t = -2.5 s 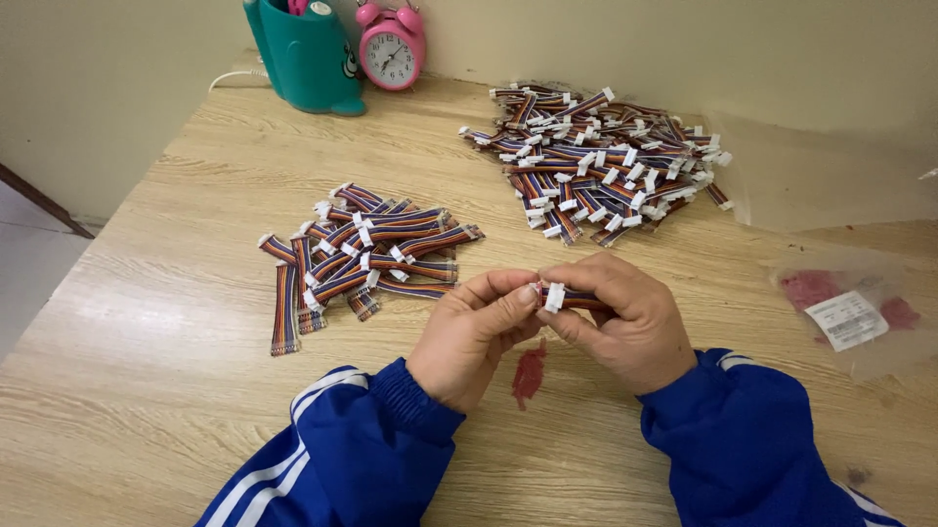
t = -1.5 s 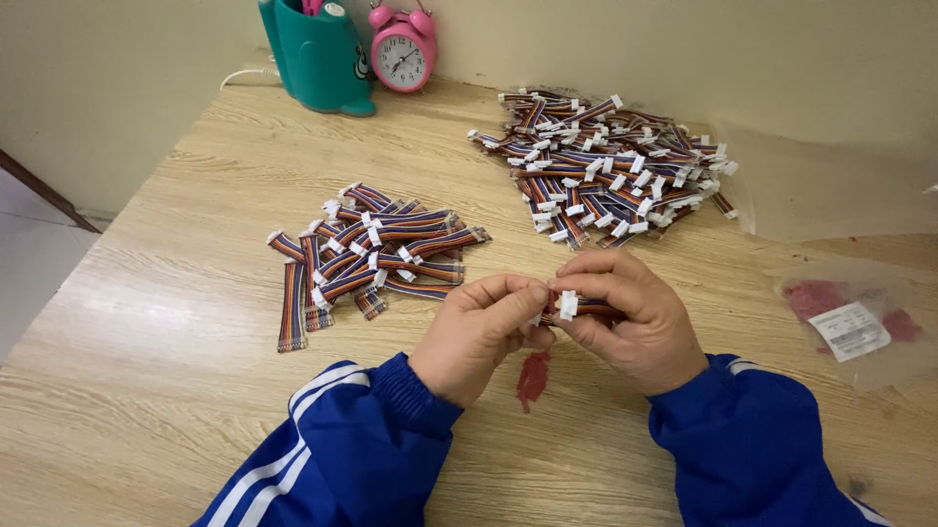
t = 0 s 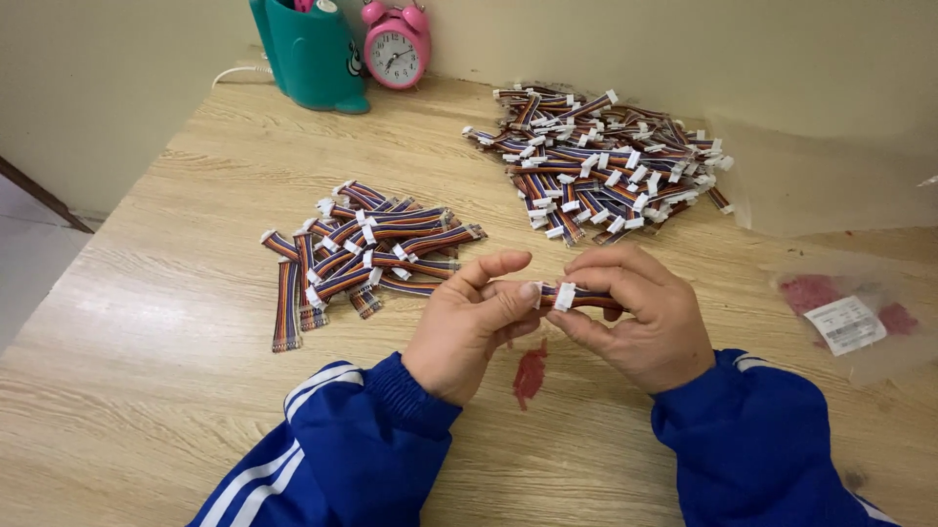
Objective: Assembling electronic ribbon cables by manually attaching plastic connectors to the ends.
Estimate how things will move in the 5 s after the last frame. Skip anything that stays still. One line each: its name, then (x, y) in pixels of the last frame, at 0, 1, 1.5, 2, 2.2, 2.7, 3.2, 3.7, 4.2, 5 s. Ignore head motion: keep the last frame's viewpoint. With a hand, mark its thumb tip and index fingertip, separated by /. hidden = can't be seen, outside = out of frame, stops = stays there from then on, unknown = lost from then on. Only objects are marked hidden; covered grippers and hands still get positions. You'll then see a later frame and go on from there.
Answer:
rainbow ribbon cable with white connector: (580, 297) (568, 297) (569, 292) (575, 312) (581, 318) (572, 306) (566, 313) (581, 314) (386, 205) hidden
ribbon cable with thick white connector: (582, 299) (561, 299) (574, 292) (569, 313) (575, 319) (568, 317) (563, 327) (569, 315) (681, 232) (623, 260)
left hand: (536, 290)/(528, 262) (531, 290)/(523, 274) (520, 286)/(517, 275) (538, 303)/(534, 287) (543, 309)/(539, 297) (535, 303)/(533, 295) (533, 309)/(527, 305) (544, 307)/(539, 293) (357, 192)/(358, 178) (501, 287)/(528, 278)
right hand: (546, 303)/(558, 280) (540, 304)/(544, 276) (564, 293)/(560, 267) (563, 300)/(568, 324) (566, 302)/(573, 329) (567, 314)/(575, 325) (555, 323)/(565, 336) (561, 300)/(562, 320) (655, 235)/(660, 221) (625, 263)/(616, 247)

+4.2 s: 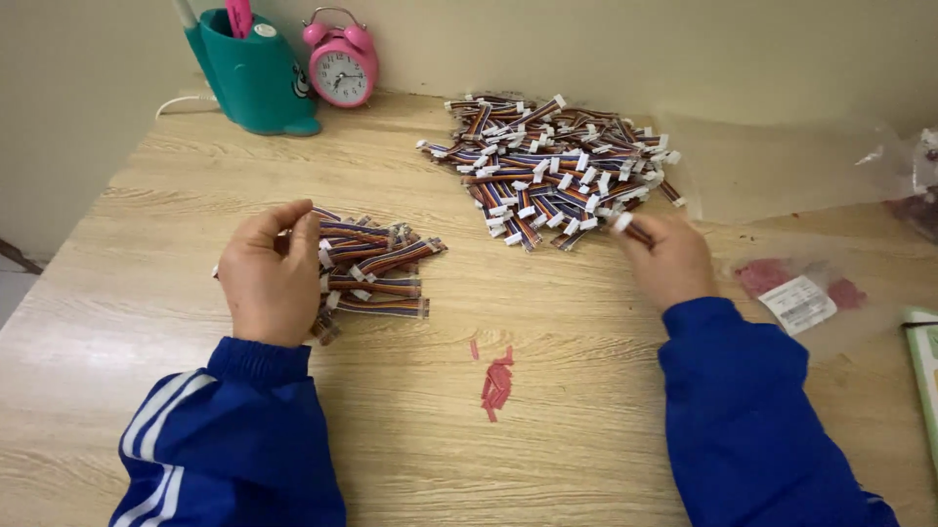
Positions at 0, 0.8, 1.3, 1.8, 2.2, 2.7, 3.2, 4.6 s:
ribbon cable with thick white connector: (636, 231) (584, 264) (643, 237) (596, 238) (580, 242) (486, 337) (486, 337) hidden
rainbow ribbon cable with white connector: hidden hidden (552, 284) (523, 280) (514, 274) (451, 211) (467, 226) (557, 280)
left hand: (309, 220)/(308, 205) (460, 304)/(485, 292) (511, 325)/(518, 294) (486, 308)/(483, 289) (464, 283)/(463, 266) (400, 240)/(399, 220) (418, 252)/(414, 234) (508, 274)/(507, 277)
right hand: (612, 236)/(616, 222) (586, 266)/(576, 251) (585, 230)/(582, 236) (566, 237)/(568, 256) (561, 274)/(552, 247) (483, 346)/(473, 330) (488, 350)/(477, 338) (616, 279)/(596, 278)

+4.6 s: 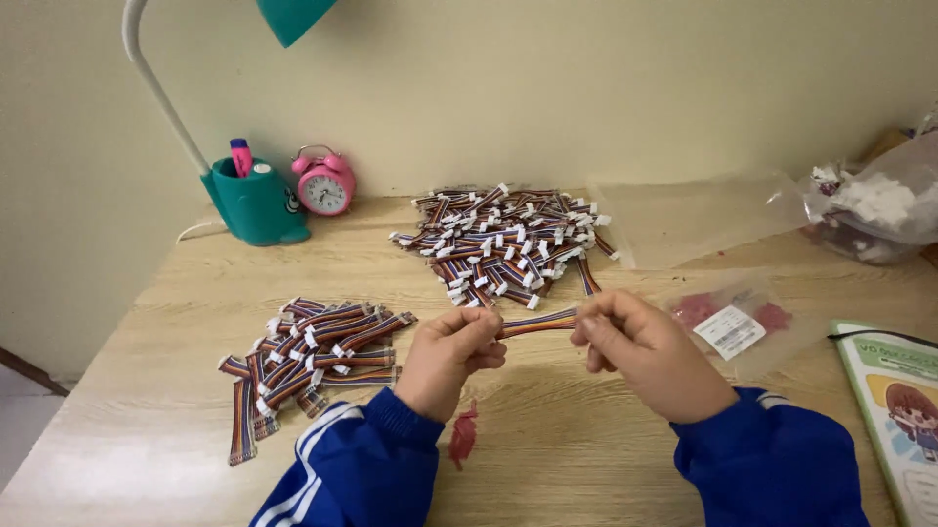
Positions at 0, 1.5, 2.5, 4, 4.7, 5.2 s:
rainbow ribbon cable with white connector: (539, 324) (564, 341) (562, 344) (565, 337) (572, 357) (560, 341)
left hand: (497, 320)/(498, 323) (523, 336)/(518, 316) (540, 341)/(530, 329) (525, 339)/(522, 320) (537, 353)/(538, 340) (518, 333)/(521, 319)
right hand: (588, 320)/(572, 320) (543, 348)/(541, 329) (542, 348)/(529, 332) (559, 340)/(563, 336) (551, 353)/(554, 369) (559, 350)/(563, 360)

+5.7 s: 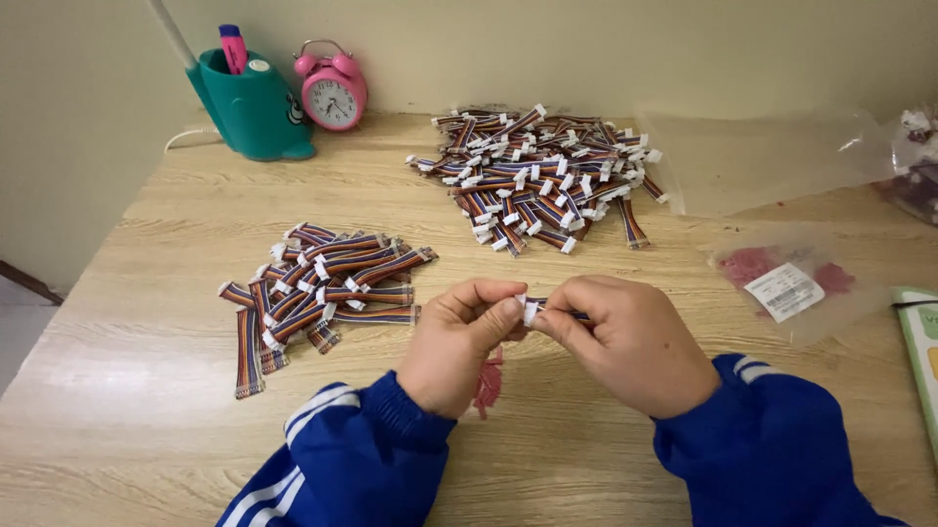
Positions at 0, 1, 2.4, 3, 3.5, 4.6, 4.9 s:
ribbon cable with thick white connector: (545, 315) (658, 237) (635, 252) (630, 252) (615, 251) (536, 334) (555, 318)
rainbow ribbon cable with white connector: (560, 307) (340, 274) (349, 311) stops
rainbow ribbon cable with white connector: (630, 222) (630, 222) (537, 263) (547, 264) (537, 278) (514, 253) (514, 255)
left hand: (518, 301)/(521, 288) (313, 221)/(314, 217) (483, 274)/(485, 264) (487, 280)/(483, 263) (496, 285)/(490, 281) (469, 267)/(472, 261) (469, 270)/(472, 262)
right hand: (544, 309)/(548, 325) (623, 242)/(644, 236) (602, 267)/(590, 261) (595, 272)/(581, 240) (582, 265)/(571, 256) (553, 337)/(534, 327) (541, 331)/(530, 319)

